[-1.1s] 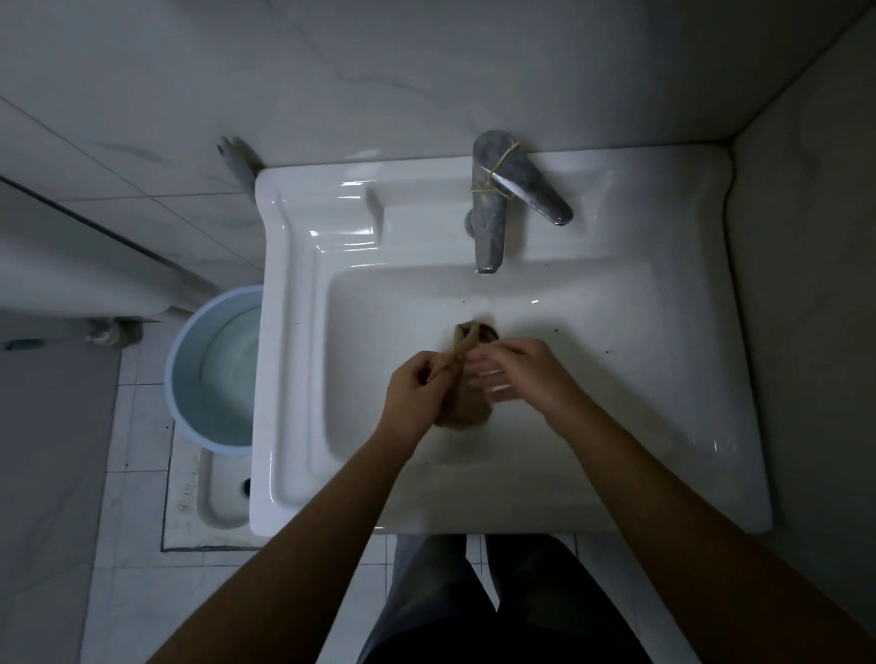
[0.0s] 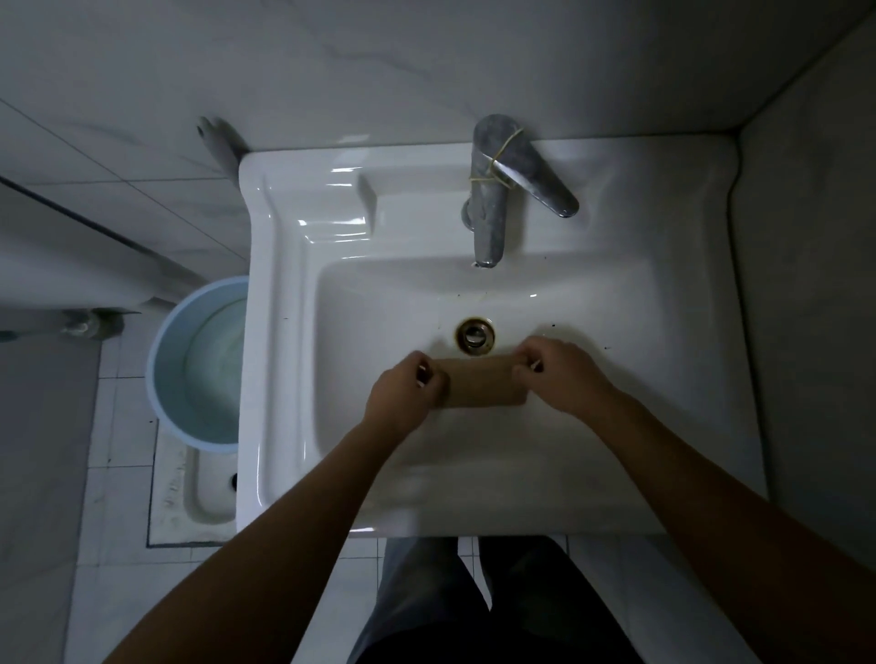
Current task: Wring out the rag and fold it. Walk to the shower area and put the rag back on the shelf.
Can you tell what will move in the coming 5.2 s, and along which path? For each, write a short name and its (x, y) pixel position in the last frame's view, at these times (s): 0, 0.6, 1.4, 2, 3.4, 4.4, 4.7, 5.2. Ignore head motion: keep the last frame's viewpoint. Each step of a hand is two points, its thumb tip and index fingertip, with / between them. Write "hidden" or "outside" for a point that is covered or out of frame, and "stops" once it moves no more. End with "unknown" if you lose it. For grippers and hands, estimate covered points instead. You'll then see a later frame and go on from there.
brown rag: (479, 382) (458, 381) (484, 418) (287, 609) outside outside outside outside
left hand: (440, 373)/(432, 372) (377, 407)/(382, 397) (298, 471)/(310, 470) outside outside outside outside outside
right hand: (518, 369)/(518, 364) (487, 403)/(478, 373) (474, 411)/(509, 423) (289, 620)/(288, 613) outside outside outside outside

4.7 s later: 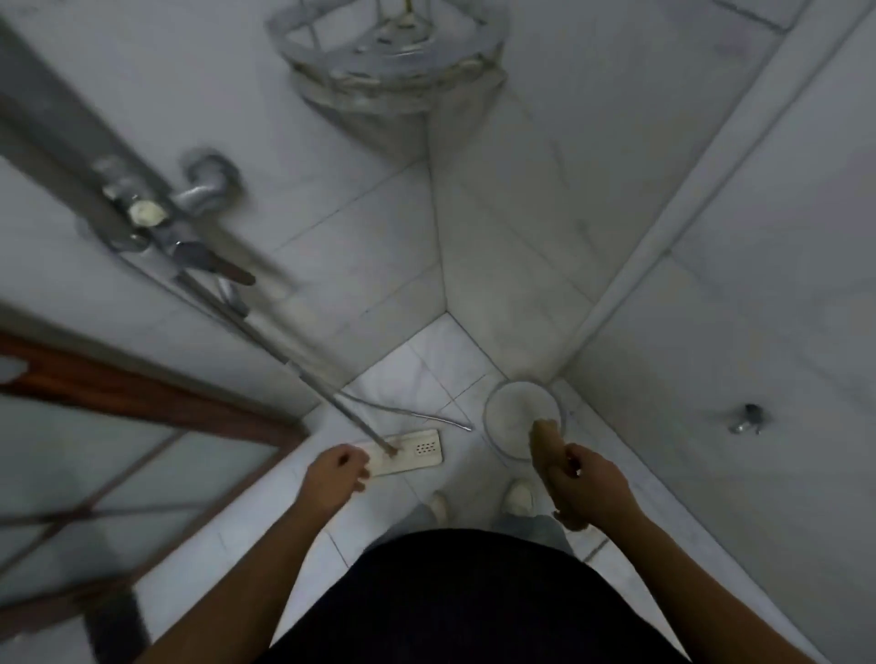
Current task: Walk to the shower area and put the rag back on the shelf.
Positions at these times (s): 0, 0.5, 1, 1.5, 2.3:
brown rag: (550, 463) (501, 354) (430, 46) outside outside
left hand: (359, 460)/(367, 473) (334, 448)/(343, 457) (308, 188)/(324, 201) outside outside
right hand: (552, 469)/(560, 470) (501, 359)/(507, 356) (429, 39)/(435, 39) outside outside

